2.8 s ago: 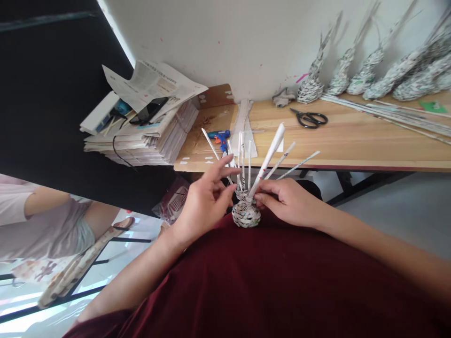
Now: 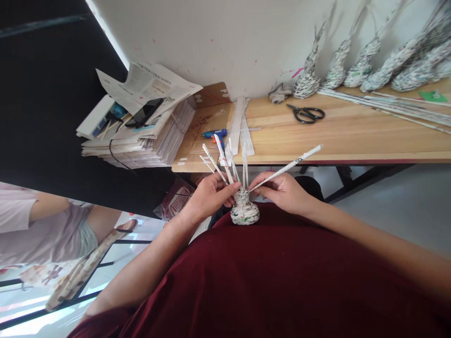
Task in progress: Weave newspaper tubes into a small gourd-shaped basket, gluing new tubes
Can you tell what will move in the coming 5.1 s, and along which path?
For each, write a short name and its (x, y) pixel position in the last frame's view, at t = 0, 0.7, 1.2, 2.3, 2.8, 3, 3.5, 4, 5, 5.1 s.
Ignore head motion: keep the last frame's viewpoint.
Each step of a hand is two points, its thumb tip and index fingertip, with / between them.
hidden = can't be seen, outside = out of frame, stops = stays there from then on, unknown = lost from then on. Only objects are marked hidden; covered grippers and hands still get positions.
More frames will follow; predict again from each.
left hand: (244, 185)/(238, 184) (244, 186)/(241, 189) (248, 194)/(243, 194) (238, 192)/(235, 191) (240, 193)/(236, 192) (240, 193)/(236, 192) (231, 187)/(225, 179) (242, 197)/(239, 195) (241, 202)/(236, 200) (241, 201)/(237, 200)
right hand: (252, 189)/(250, 192) (257, 186)/(252, 191) (249, 193)/(252, 189) (250, 193)/(254, 192) (249, 194)/(247, 190) (249, 198)/(249, 193) (249, 192)/(251, 190) (248, 196)/(246, 197) (246, 196)/(245, 200) (244, 196)/(245, 198)

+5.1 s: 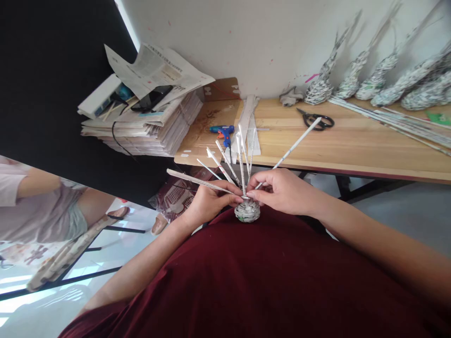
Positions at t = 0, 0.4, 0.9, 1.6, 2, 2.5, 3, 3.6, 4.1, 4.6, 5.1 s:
small woven newspaper basket with spokes: (247, 207) (247, 207) (247, 207) (247, 206) (248, 200) (250, 208) (241, 187) (245, 178) (246, 161) (218, 150) (201, 154)
left hand: (246, 200)/(241, 198) (247, 202)/(240, 193) (248, 203)/(242, 192) (247, 198)/(243, 196) (243, 189)/(239, 190) (248, 198)/(246, 197) (231, 176)/(227, 177) (237, 172)/(234, 174) (235, 159)/(238, 161) (209, 142)/(207, 146) (193, 143)/(191, 149)
right hand: (249, 195)/(250, 197) (250, 194)/(250, 199) (250, 194)/(249, 199) (255, 195)/(251, 198) (255, 191)/(254, 187) (253, 195)/(254, 199) (253, 186)/(251, 174) (247, 187)/(243, 162) (237, 170)/(237, 156) (254, 144)/(254, 148) (243, 128)/(252, 137)

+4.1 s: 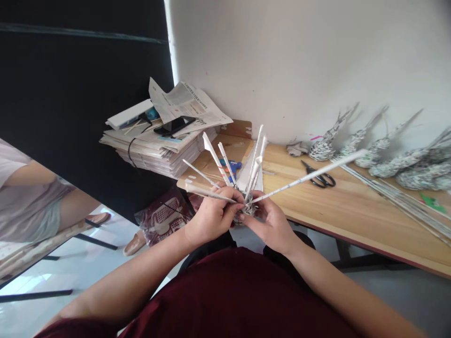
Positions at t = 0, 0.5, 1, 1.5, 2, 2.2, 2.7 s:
small woven newspaper basket with spokes: (249, 208) (224, 189) (207, 191) (211, 213) (217, 241) (220, 245) (226, 259)
blue hot glue gun: (232, 167) (232, 167) (232, 167) (231, 168) (264, 154) (296, 186) (291, 244)
left hand: (238, 203)/(241, 206) (216, 180)/(214, 183) (201, 179)/(198, 182) (208, 200)/(206, 202) (216, 227)/(215, 226) (219, 232)/(217, 229) (225, 245)/(224, 241)
right hand: (238, 214)/(241, 199) (258, 189)/(257, 191) (249, 169)/(256, 178) (228, 174)/(234, 176) (256, 172)/(262, 167) (296, 196)/(288, 195) (284, 262)/(280, 263)

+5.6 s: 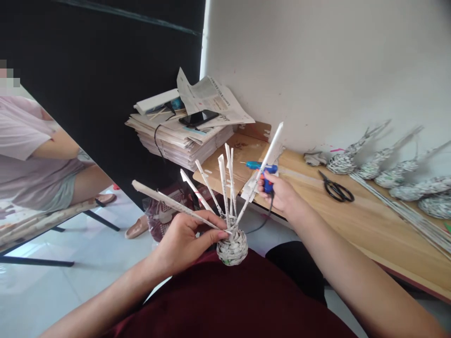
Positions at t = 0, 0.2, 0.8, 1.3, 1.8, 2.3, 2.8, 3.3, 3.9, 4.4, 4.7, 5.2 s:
small woven newspaper basket with spokes: (232, 244) (233, 242) (241, 244) (264, 263) (263, 267) stops
blue hot glue gun: (264, 172) (259, 170) (243, 165) stops
left hand: (227, 231)/(226, 233) (228, 230)/(226, 232) (241, 234)/(237, 233) (262, 251)/(254, 251) (261, 254)/(257, 255) (260, 254)/(256, 254) (259, 255)/(257, 256) (260, 255)/(256, 257) (259, 256)/(257, 258) (260, 257)/(258, 254) stops

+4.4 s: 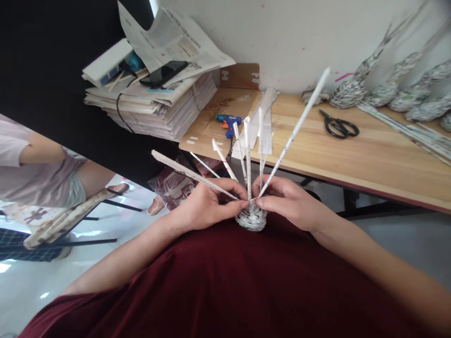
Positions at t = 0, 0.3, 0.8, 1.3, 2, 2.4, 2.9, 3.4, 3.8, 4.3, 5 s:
small woven newspaper basket with spokes: (252, 214) (252, 214) (250, 213) (250, 211) (248, 190) (255, 184) (256, 181) (261, 178) (259, 179) (258, 189) (262, 164)
left hand: (248, 204)/(247, 203) (248, 204)/(246, 202) (248, 201)/(247, 201) (245, 192)/(246, 193) (242, 186)/(249, 182) (245, 192)/(252, 184) (245, 194)/(249, 184) (242, 182)/(249, 178) (241, 174)/(239, 169) (253, 175)/(262, 151) (268, 148)/(258, 147)
right hand: (255, 204)/(255, 199) (254, 203)/(255, 199) (253, 203)/(253, 199) (252, 201)/(256, 197) (247, 206)/(258, 176) (253, 194)/(253, 180) (252, 192)/(255, 177) (262, 184)/(264, 168) (261, 185)/(262, 167) (263, 185)/(253, 173) (272, 152)/(273, 149)

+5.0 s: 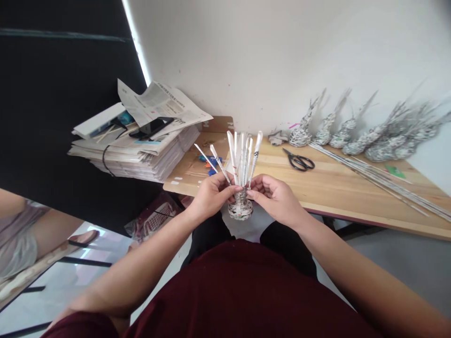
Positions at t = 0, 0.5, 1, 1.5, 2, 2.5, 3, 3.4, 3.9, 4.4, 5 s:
small woven newspaper basket with spokes: (240, 203) (237, 200) (223, 189) (235, 171) (266, 161) (267, 167) (268, 169) (264, 171) (265, 173) (266, 173) (283, 158)
left hand: (243, 188)/(235, 187) (238, 187)/(232, 188) (216, 184)/(213, 184) (229, 167)/(229, 168) (260, 156)/(257, 155) (262, 163)/(258, 160) (264, 162)/(261, 160) (263, 162)/(259, 158) (260, 171)/(258, 167) (267, 174)/(255, 157) (294, 160)/(292, 139)
right hand: (247, 192)/(249, 188) (241, 195)/(246, 194) (243, 184)/(245, 183) (270, 175)/(274, 177) (320, 179)/(322, 180) (371, 184)/(370, 185) (364, 175)/(366, 178) (364, 172)/(364, 175) (365, 171)/(364, 174) (280, 178)/(279, 161) (288, 140)/(285, 137)

